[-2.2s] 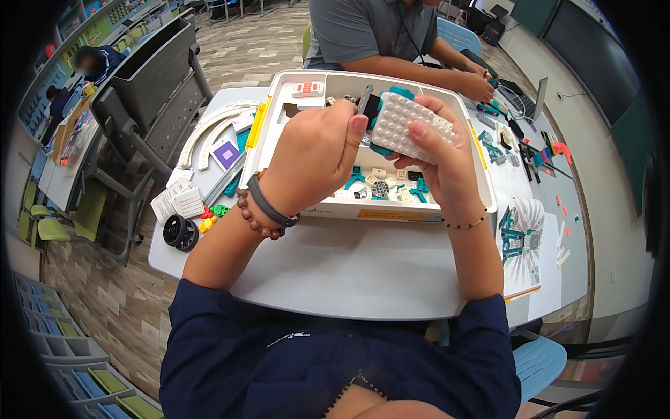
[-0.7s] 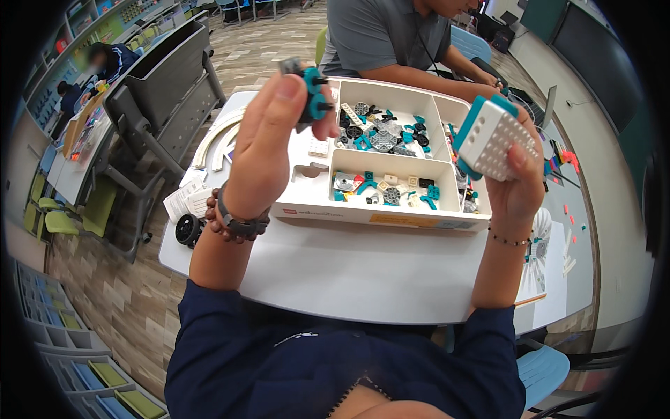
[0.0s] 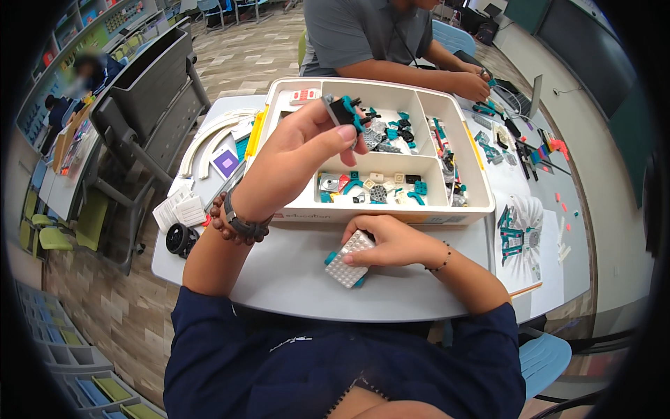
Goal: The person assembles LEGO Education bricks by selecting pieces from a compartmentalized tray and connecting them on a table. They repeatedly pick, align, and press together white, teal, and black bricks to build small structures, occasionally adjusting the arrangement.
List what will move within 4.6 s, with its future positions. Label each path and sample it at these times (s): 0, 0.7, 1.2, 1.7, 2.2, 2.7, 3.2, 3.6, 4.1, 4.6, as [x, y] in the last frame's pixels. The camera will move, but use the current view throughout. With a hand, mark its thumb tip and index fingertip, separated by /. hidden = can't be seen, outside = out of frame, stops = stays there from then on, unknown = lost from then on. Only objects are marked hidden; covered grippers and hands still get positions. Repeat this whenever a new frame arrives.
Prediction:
white and teal motor block: [350, 260] [348, 264] [370, 260] stops
flat grey plate: [331, 110] [339, 131] [369, 181] [383, 224] [384, 229] [394, 217] [393, 197] [402, 215] stops
small black brick: [341, 113] [350, 136] [376, 185] [389, 229] [389, 233] [401, 220] [400, 200] [409, 219] stops
small teal connector piece: [354, 113] [358, 146] [383, 189] [394, 233] [396, 238] [407, 224] [406, 203] [415, 222] [421, 222] [420, 219]
small black pin: [357, 102] hidden hidden hidden hidden hidden [413, 206] hidden hidden hidden
left hand: [353, 128]/[364, 122] [357, 140]/[359, 138] [380, 206]/[381, 188] [383, 251]/[390, 224] [387, 255]/[392, 233] [390, 237]/[399, 217] [394, 225]/[400, 203] [401, 239]/[408, 216] [402, 239]/[411, 213] [405, 236]/[412, 212]
right hand: [347, 262]/[349, 244] [349, 258]/[347, 245] [398, 222]/[406, 211] [407, 240]/[409, 230] [403, 245]/[413, 238] [414, 230]/[418, 227] [423, 218]/[429, 212] [419, 226]/[422, 221] [424, 223]/[431, 228] [427, 221]/[432, 226]

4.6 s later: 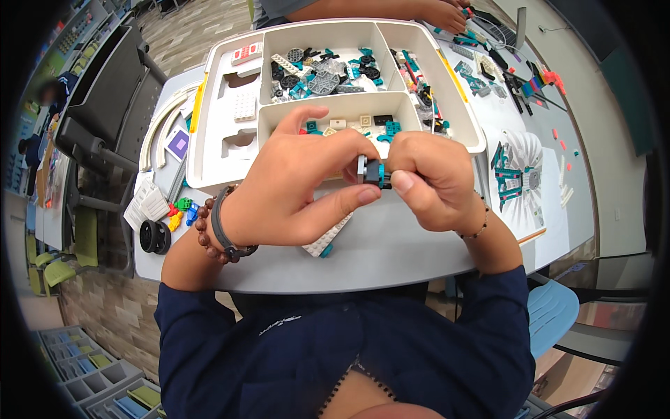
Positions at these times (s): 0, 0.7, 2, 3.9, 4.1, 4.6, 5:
flat grey plate: [362, 169] [356, 170] [338, 153] [265, 69] [272, 64] [300, 69] [319, 87]
small black brick: [373, 172] [366, 175] [349, 158] [277, 71] [280, 62] [308, 70] [327, 90]
small teal connector piece: [382, 175] [375, 177] [360, 165] [293, 76] [290, 64] [316, 69] [335, 93]
left hand: [365, 199]/[371, 166] [367, 202]/[368, 172] [357, 180]/[357, 162] [285, 94]/[291, 68] [284, 72]/[300, 70] [314, 78]/[322, 83] [334, 98]/[341, 90]
right hand: [393, 177]/[402, 182] [382, 185]/[394, 191] [368, 197]/[383, 186] [477, 99]/[489, 117] [475, 100]/[487, 111] [463, 111]/[472, 117] [408, 126]/[404, 116]

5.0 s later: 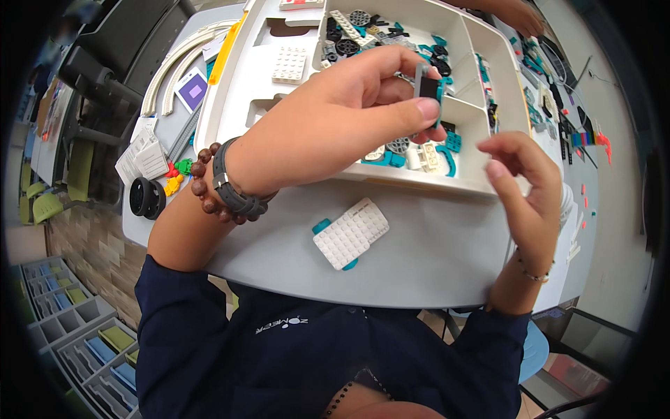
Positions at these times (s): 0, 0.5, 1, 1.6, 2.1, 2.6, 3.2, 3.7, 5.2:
flat grey plate: [420, 80] [433, 107] [447, 100] [525, 112] [514, 113] [500, 114] [513, 129] [515, 131] [519, 122]
small black brick: [429, 88] [444, 116] [457, 108] [529, 119] [519, 119] [506, 121] [519, 137] [519, 139] [523, 131]
small teal connector piece: [440, 96] [455, 125] [464, 115] [533, 123] [522, 122] hidden hidden hidden hidden
left hand: [444, 108]/[440, 92] [441, 145]/[441, 113] [463, 132]/[447, 108] [535, 137]/[522, 126] [525, 138]/[514, 123] [506, 134]/[496, 120] [519, 153]/[505, 133] [514, 151]/[513, 128] [529, 138]/[523, 134]
right hand: [491, 161]/[489, 146] [458, 161]/[451, 136] [449, 139]/[469, 141] [523, 151]/[522, 152] [504, 152]/[521, 150] [497, 144]/[508, 146] [530, 151]/[521, 150] [516, 150]/[521, 153] [521, 161]/[514, 150]

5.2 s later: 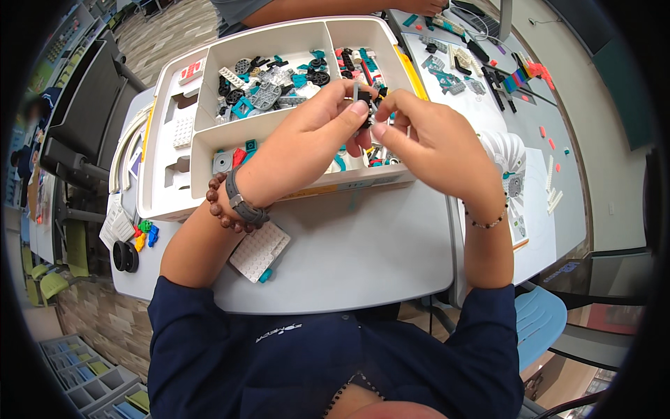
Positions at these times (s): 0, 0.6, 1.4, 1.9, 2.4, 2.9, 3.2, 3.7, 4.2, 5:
flat grey plate: [356, 94] hidden hidden hidden [299, 298] [202, 282] [157, 295] [151, 322] [164, 302] [166, 303]
small black brick: [365, 101] hidden hidden hidden [296, 307] [401, 199] hidden hidden hidden hidden
left hand: [366, 104]/[377, 102] [354, 68]/[365, 94] unknown
right hand: [380, 130]/[387, 123] [401, 78]/[386, 96] unknown

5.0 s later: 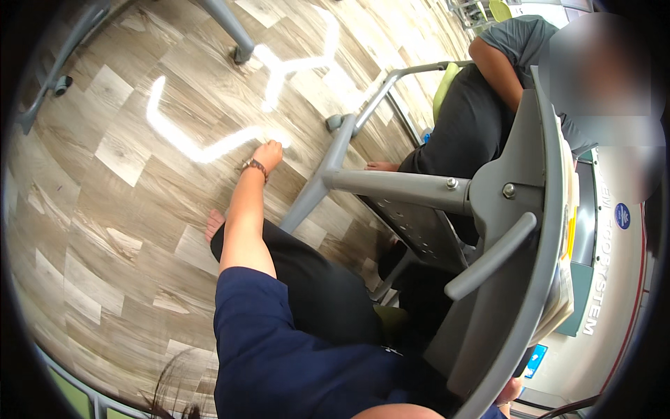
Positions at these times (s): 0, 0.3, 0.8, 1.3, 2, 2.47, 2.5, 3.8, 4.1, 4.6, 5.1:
flat grey plate: [491, 387] [488, 387] [480, 404] [500, 360] [535, 312] hidden hidden [570, 277] hidden hidden hidden
left hand: [274, 153]/[273, 151] [242, 181]/[242, 176] [100, 332]/[69, 278] [551, 310]/[553, 304] [548, 338]/[552, 328] [533, 339]/[539, 329] [533, 338]/[539, 329] [524, 347]/[531, 341] [519, 362]/[526, 355] [517, 346]/[524, 338] [523, 350]/[536, 335]
right hand: [520, 367]/[514, 357] [504, 378]/[497, 373] [482, 407]/[477, 402] [500, 361]/[501, 358] [534, 319]/[531, 312] [524, 274]/[521, 274] [523, 274]/[521, 273] [567, 287]/[568, 276] [556, 250]/[555, 237] [511, 344]/[525, 335] [517, 349]/[526, 326]

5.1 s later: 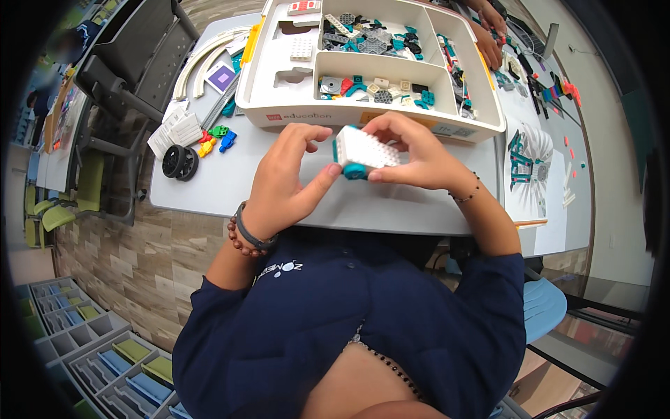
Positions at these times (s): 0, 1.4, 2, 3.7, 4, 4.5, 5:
white and teal motor block: [365, 153] outside [298, 27] stops
left hand: [336, 169]/[328, 134] outside outside [328, 109]/[332, 92] [289, 139]/[294, 124] [339, 136]/[339, 109] [346, 122]/[355, 105]
right hand: [372, 178]/[365, 134] outside [304, 34]/[304, 14] [561, 137]/[557, 132] [543, 107]/[538, 103] [543, 79]/[533, 75] [537, 67]/[527, 70]

